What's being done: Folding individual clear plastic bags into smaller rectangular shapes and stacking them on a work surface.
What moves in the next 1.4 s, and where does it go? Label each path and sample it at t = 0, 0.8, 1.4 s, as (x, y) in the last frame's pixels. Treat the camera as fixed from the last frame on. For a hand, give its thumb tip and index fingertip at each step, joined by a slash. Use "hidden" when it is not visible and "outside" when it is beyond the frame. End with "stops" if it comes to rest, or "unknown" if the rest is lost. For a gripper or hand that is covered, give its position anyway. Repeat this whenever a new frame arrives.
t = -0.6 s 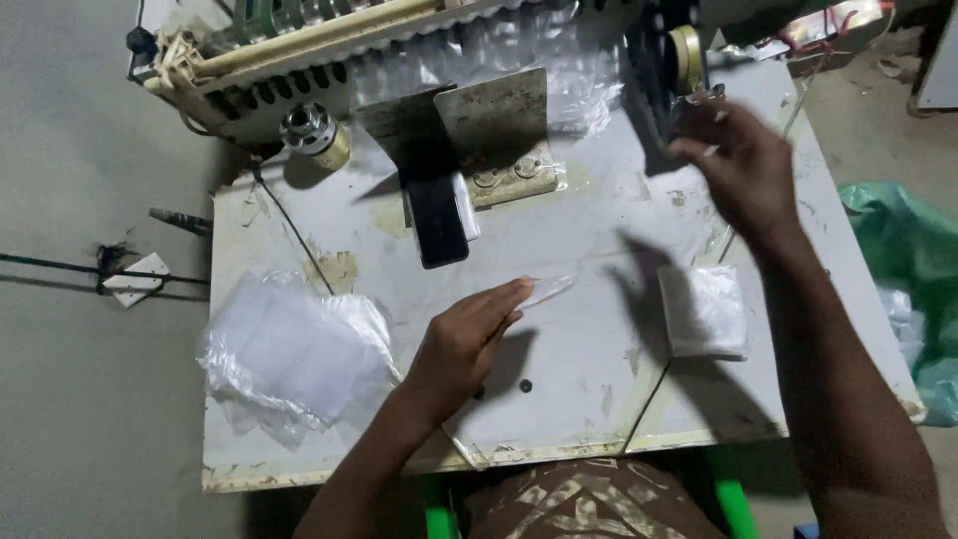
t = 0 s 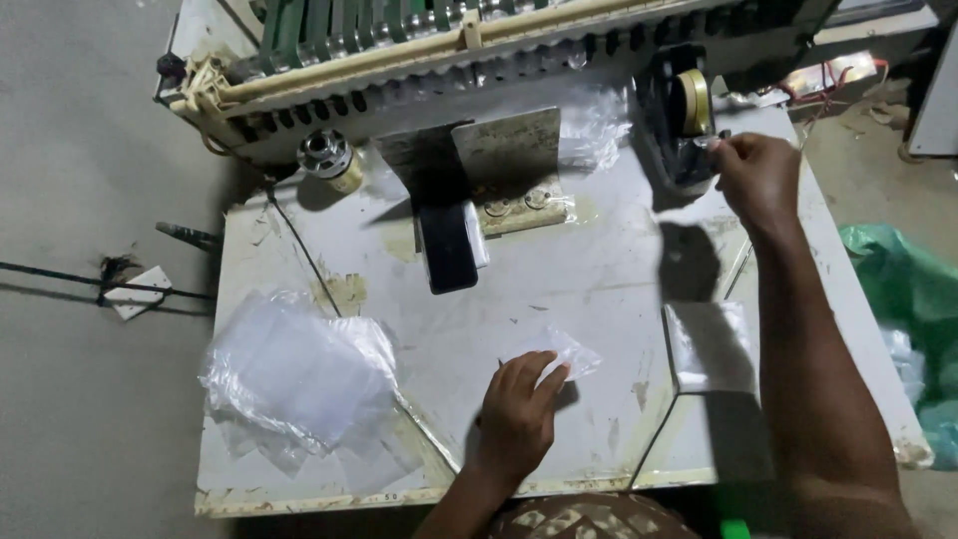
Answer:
folded clear plastic bag: (569, 356) (688, 383) (759, 332)
left hand: (540, 391)/(564, 368) (661, 387)/(675, 388) (688, 330)/(673, 271)
right hand: (711, 144)/(706, 157) (679, 401)/(705, 367) (779, 353)/(800, 345)

